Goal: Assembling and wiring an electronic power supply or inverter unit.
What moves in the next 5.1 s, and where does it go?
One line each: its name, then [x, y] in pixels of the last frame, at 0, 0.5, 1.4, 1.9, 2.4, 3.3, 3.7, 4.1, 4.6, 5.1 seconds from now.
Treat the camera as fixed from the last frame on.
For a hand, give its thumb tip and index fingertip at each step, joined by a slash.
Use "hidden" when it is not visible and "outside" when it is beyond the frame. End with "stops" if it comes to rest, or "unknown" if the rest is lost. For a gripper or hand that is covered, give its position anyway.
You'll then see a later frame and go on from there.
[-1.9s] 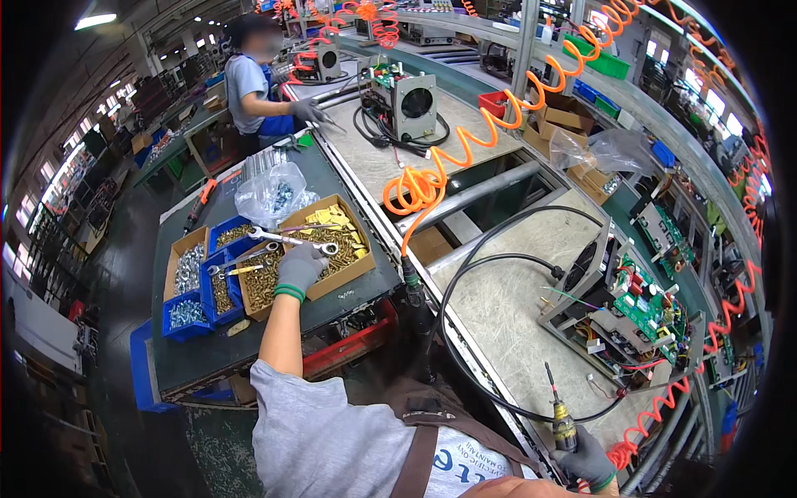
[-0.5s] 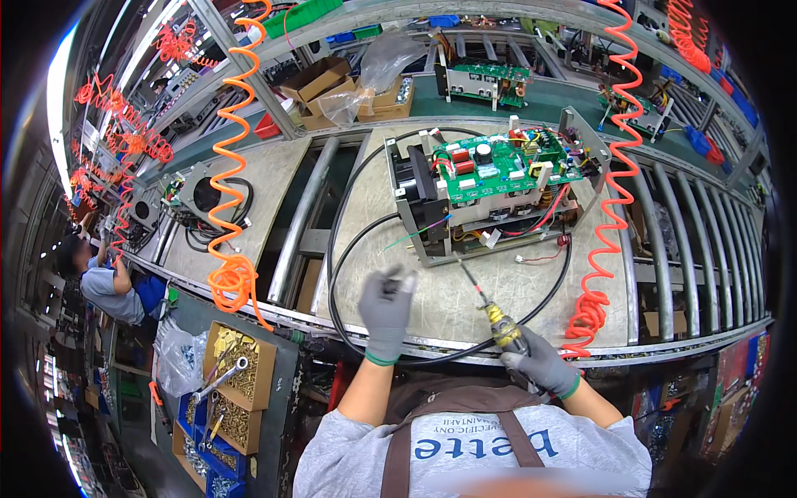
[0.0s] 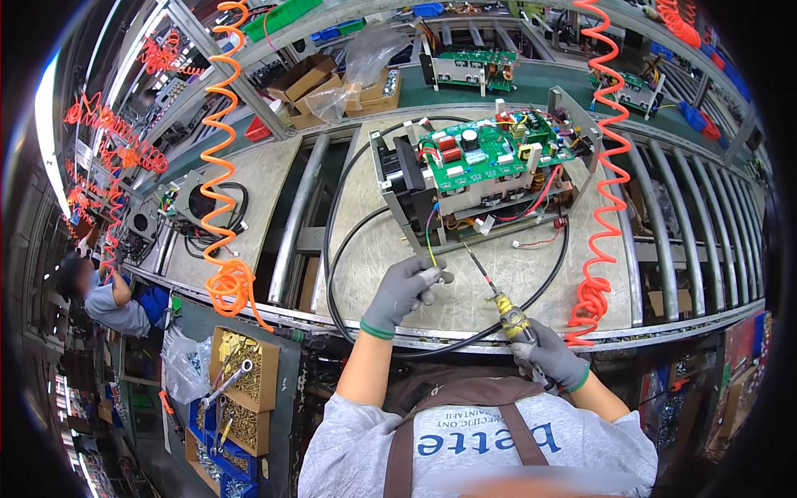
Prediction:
pneumatic screwdriver with yellow tape: [516, 325] [520, 330] [490, 319] [486, 317] [476, 315] [452, 315] [452, 320] [441, 322] stops
left hand: [436, 270]/[443, 267] [441, 256]/[447, 258] [440, 251]/[437, 246] [440, 258]/[433, 244] [440, 257]/[437, 243] [439, 260]/[443, 243] stops
right hand: [514, 352]/[512, 338] [521, 355]/[516, 343] [491, 333]/[487, 334] [489, 334]/[484, 334] [476, 328]/[473, 332] [439, 335]/[446, 336] [436, 335]/[442, 335] [421, 332]/[432, 331] stops

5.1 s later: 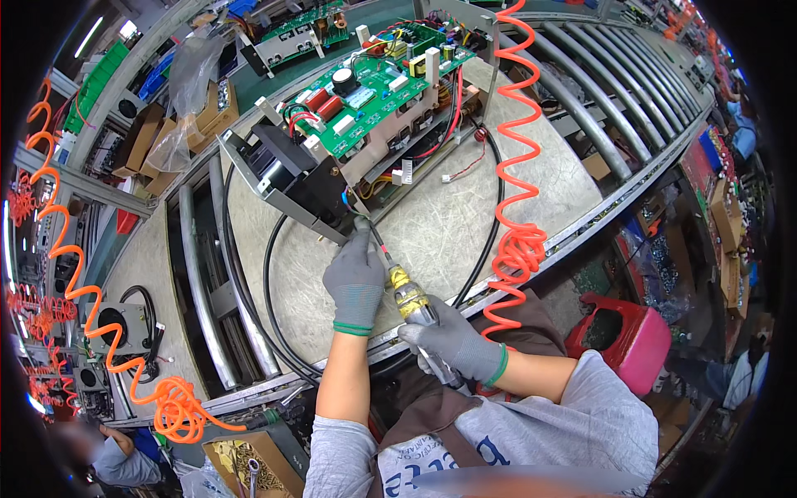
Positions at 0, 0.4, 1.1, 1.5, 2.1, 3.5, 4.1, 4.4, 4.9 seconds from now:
pneumatic screwdriver with yellow tape: [413, 306] [426, 298] [426, 297] [419, 303] [444, 289] [440, 296] [536, 218] [523, 203] [535, 186]
power supply unit with green circuit board: [361, 117] [361, 117] [361, 117] [361, 117] [361, 117] [361, 117] [378, 116] [362, 106] [364, 105]
left hand: [370, 245]/[366, 220] [366, 242]/[356, 221] [360, 246]/[355, 228] [358, 251]/[353, 232] [359, 249]/[348, 223] [370, 249]/[352, 222] [342, 226]/[314, 214] [318, 209]/[300, 188] [328, 182]/[268, 191]
right hand: [403, 330]/[410, 318] [421, 318]/[422, 316] [420, 323]/[420, 320] [409, 326]/[412, 321] [443, 294]/[435, 310] [440, 306]/[441, 312] [554, 215]/[525, 204] [537, 199]/[511, 191] [410, 189]/[397, 154]

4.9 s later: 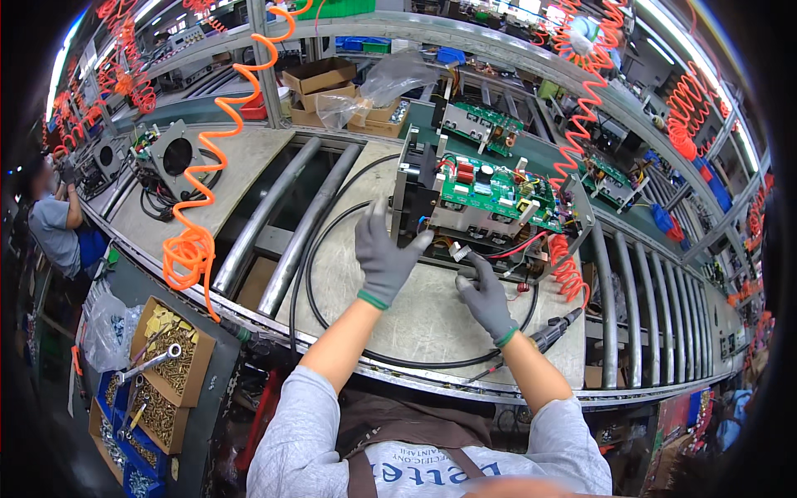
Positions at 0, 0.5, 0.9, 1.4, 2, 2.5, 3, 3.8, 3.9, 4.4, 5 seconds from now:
white connector with yellow and red wires: [458, 251] [453, 251] [456, 255] [436, 254] [433, 253] [434, 256] [436, 255] [425, 252] [425, 251] [424, 250] [435, 246]
left hand: [421, 231]/[384, 201] [424, 220]/[405, 188] [438, 256]/[419, 243] [411, 262]/[408, 256] [413, 261]/[419, 255] [431, 242]/[428, 253] [424, 245]/[426, 252] [418, 239]/[424, 246] [420, 239]/[425, 247] [414, 245]/[422, 248] [432, 246]/[429, 239]
right hand: [461, 282]/[470, 254] [439, 280]/[450, 247] [456, 284]/[458, 266] [450, 249]/[446, 265] [443, 252]/[438, 257] [438, 266]/[441, 267] [438, 253]/[439, 255] [438, 267]/[436, 264] [445, 266]/[448, 252] [444, 261]/[442, 251] [456, 265]/[457, 246]

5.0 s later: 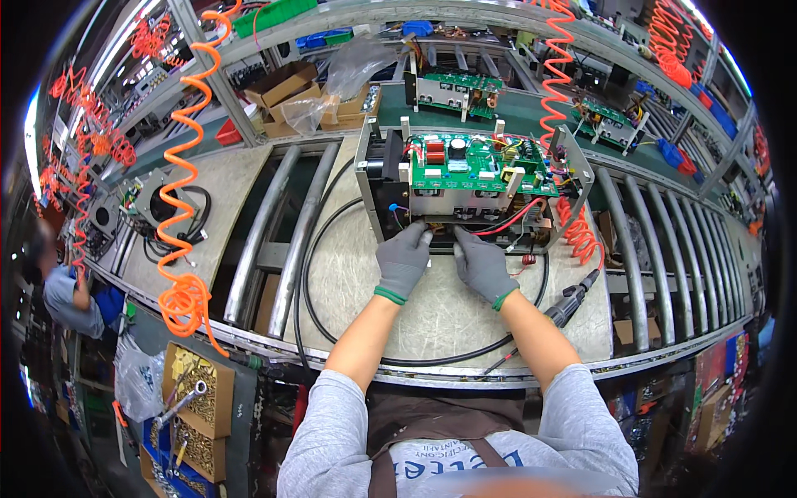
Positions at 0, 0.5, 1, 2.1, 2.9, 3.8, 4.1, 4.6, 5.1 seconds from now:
white connector with yellow and red wires: [432, 232] hidden hidden hidden hidden [431, 239] [432, 248] stops
left hand: [428, 232]/[425, 226] [428, 238]/[428, 230] [429, 239]/[423, 231] [427, 248]/[421, 243] [433, 247]/[426, 247] [432, 237]/[429, 242] [411, 241]/[417, 241] [429, 235]/[435, 237] [414, 238]/[427, 240]
right hand: [458, 247]/[456, 227] [445, 238]/[452, 234] [444, 231]/[449, 234] [443, 239]/[450, 242] [447, 248]/[455, 251] [424, 269]/[432, 245] [443, 243]/[439, 243] [441, 267]/[448, 242] [435, 253]/[443, 244]

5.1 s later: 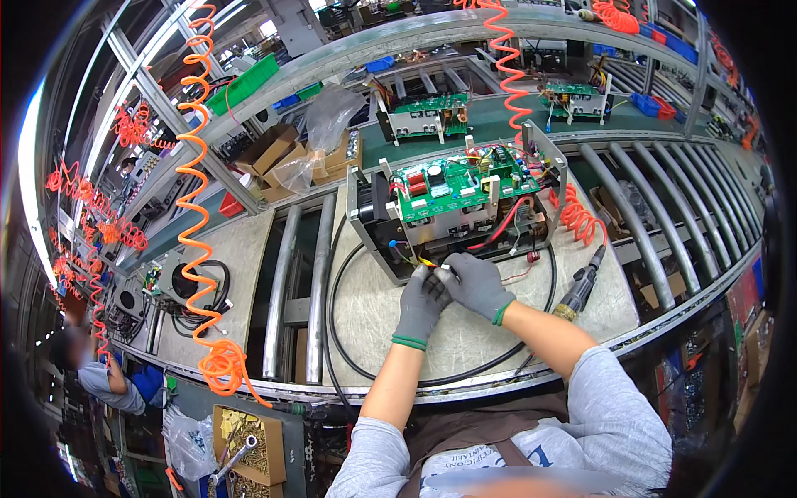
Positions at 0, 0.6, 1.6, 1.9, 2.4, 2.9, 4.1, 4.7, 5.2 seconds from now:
white connector with yellow and red wires: [441, 268] [446, 262] [433, 275] [436, 259] stops
left hand: [420, 265]/[433, 264] [430, 257]/[436, 260] [430, 273]/[441, 276] [440, 261]/[441, 265] [436, 262]/[431, 263] [438, 263]/[433, 259] [439, 263]/[436, 257] [439, 265]/[437, 258] [439, 271]/[434, 260]
right hand: [442, 274]/[448, 265] [453, 260]/[451, 267] [458, 266]/[456, 254] [458, 267]/[452, 256] [462, 267]/[454, 255] [456, 258]/[452, 250] stops

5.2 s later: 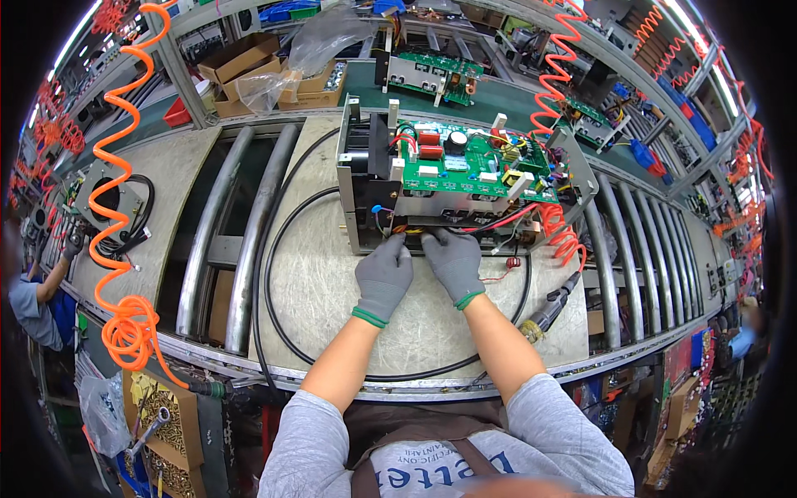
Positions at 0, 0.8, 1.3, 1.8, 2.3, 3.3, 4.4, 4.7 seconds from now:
power supply unit with green circuit board: [456, 178] [456, 178] [456, 178] [456, 178] [452, 181] [412, 188] [426, 186] [412, 176]
left hand: [405, 249]/[402, 235] [405, 262]/[401, 243] [401, 273]/[390, 227] [406, 253]/[389, 220] [390, 247]/[338, 220] [449, 276]/[455, 266] [487, 284]/[481, 266] [483, 275]/[475, 268]
right hand: [426, 234]/[429, 233] [429, 246]/[433, 248] [425, 270]/[420, 239] [435, 253]/[433, 229] [533, 239]/[534, 225] [507, 301]/[509, 276] [506, 276]/[510, 252] [489, 266]/[504, 244]

